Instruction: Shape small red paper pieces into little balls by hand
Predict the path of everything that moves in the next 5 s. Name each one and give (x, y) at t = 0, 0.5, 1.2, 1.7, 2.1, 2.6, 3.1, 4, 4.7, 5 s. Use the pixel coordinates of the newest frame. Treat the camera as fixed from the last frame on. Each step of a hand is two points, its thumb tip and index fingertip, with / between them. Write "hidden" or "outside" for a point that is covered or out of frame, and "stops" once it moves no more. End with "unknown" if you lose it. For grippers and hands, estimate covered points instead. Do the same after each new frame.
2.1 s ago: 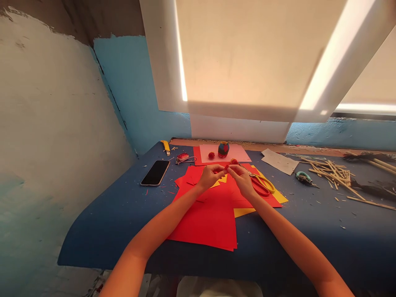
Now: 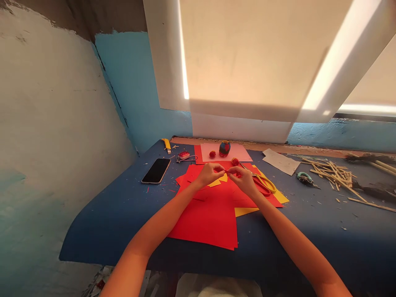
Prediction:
right hand: (229, 173)/(228, 174) (229, 174)/(225, 173) (226, 174)/(226, 174) (228, 171)/(233, 168) (229, 171)/(231, 166) (235, 169)/(234, 164) (232, 173)/(233, 169) (232, 174)/(231, 169) (234, 170)/(239, 170) (235, 172)/(239, 171)

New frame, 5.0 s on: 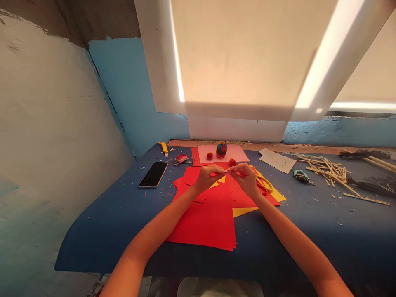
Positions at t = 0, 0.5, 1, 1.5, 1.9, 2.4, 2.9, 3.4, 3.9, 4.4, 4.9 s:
small red paper piece: (228, 171) (241, 171) (241, 176) (241, 177) (241, 177) hidden hidden hidden hidden hidden hidden
small red paper piece: hidden hidden hidden (201, 196) (203, 195) (213, 175) (217, 172) (220, 167) stops
left hand: (227, 174)/(228, 175) (220, 174)/(221, 174) (220, 179)/(222, 170) (195, 180)/(192, 176) (196, 178)/(192, 176) (215, 170)/(211, 179) (217, 174)/(219, 175) (219, 172)/(219, 167) (223, 171)/(223, 171) (221, 170)/(222, 174) (220, 171)/(221, 176)
right hand: (231, 173)/(235, 171) (243, 172)/(241, 172) (244, 179)/(243, 177) (201, 203)/(200, 194) (208, 194)/(208, 199) (217, 177)/(213, 180) (219, 175)/(216, 178) (222, 170)/(221, 165) (223, 169)/(223, 166) stops

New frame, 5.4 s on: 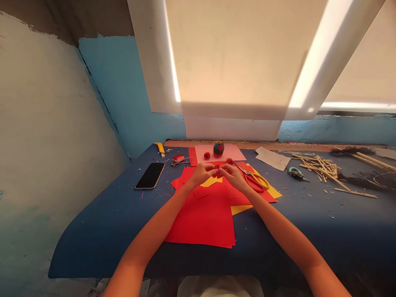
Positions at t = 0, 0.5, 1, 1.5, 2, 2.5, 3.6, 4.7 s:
left hand: (218, 170)/(218, 176) (216, 168)/(215, 175) (216, 169)/(217, 171) (218, 172)/(220, 173) (217, 171)/(219, 172) (219, 166)/(221, 167) (220, 167)/(217, 170) (217, 167)/(218, 170)

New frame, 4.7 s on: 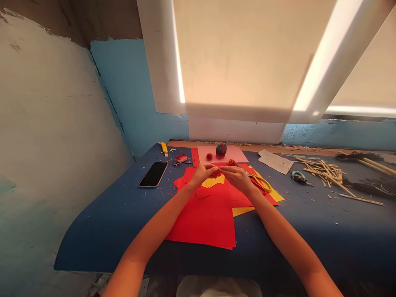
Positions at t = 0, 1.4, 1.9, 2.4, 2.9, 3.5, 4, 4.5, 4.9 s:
right hand: (226, 173)/(217, 173) (221, 174)/(216, 175) (221, 169)/(221, 172) (229, 163)/(228, 160) (223, 172)/(224, 171) (222, 172)/(224, 166) (222, 171)/(227, 167) (221, 174)/(222, 172) (224, 173)/(221, 174)

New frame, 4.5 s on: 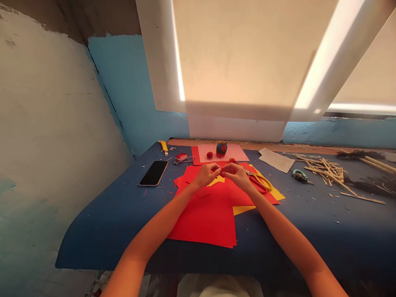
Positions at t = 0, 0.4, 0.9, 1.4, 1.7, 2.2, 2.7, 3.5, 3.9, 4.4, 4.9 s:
right hand: (221, 172)/(222, 171) (224, 171)/(221, 172) (225, 170)/(223, 174) (225, 174)/(224, 177) (223, 170)/(222, 171) (223, 172)/(217, 167) (226, 165)/(226, 163) (224, 168)/(226, 164) (227, 165)/(226, 168) (225, 170)/(223, 172) (223, 170)/(221, 170)

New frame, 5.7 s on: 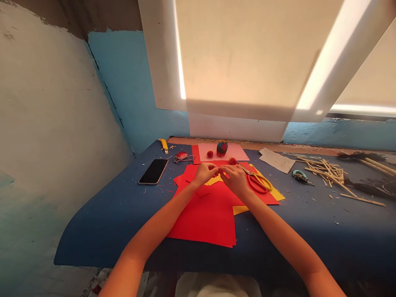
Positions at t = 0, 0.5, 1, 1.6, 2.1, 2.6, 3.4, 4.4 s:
small red paper piece: (220, 169) (221, 170) (223, 166) (224, 164) (224, 165) (224, 164) (240, 176) (240, 176)
left hand: (220, 169)/(220, 172) (220, 167)/(220, 172) (221, 168)/(221, 166) (222, 168)/(224, 165) (222, 167)/(224, 166) (222, 167)/(222, 167) (169, 165)/(160, 154) (204, 176)/(206, 178)
right hand: (221, 171)/(217, 171) (222, 170)/(226, 169) (225, 167)/(232, 168) (224, 168)/(228, 168) (227, 166)/(226, 164) (228, 166)/(224, 167) (237, 158)/(236, 154) (205, 197)/(200, 192)

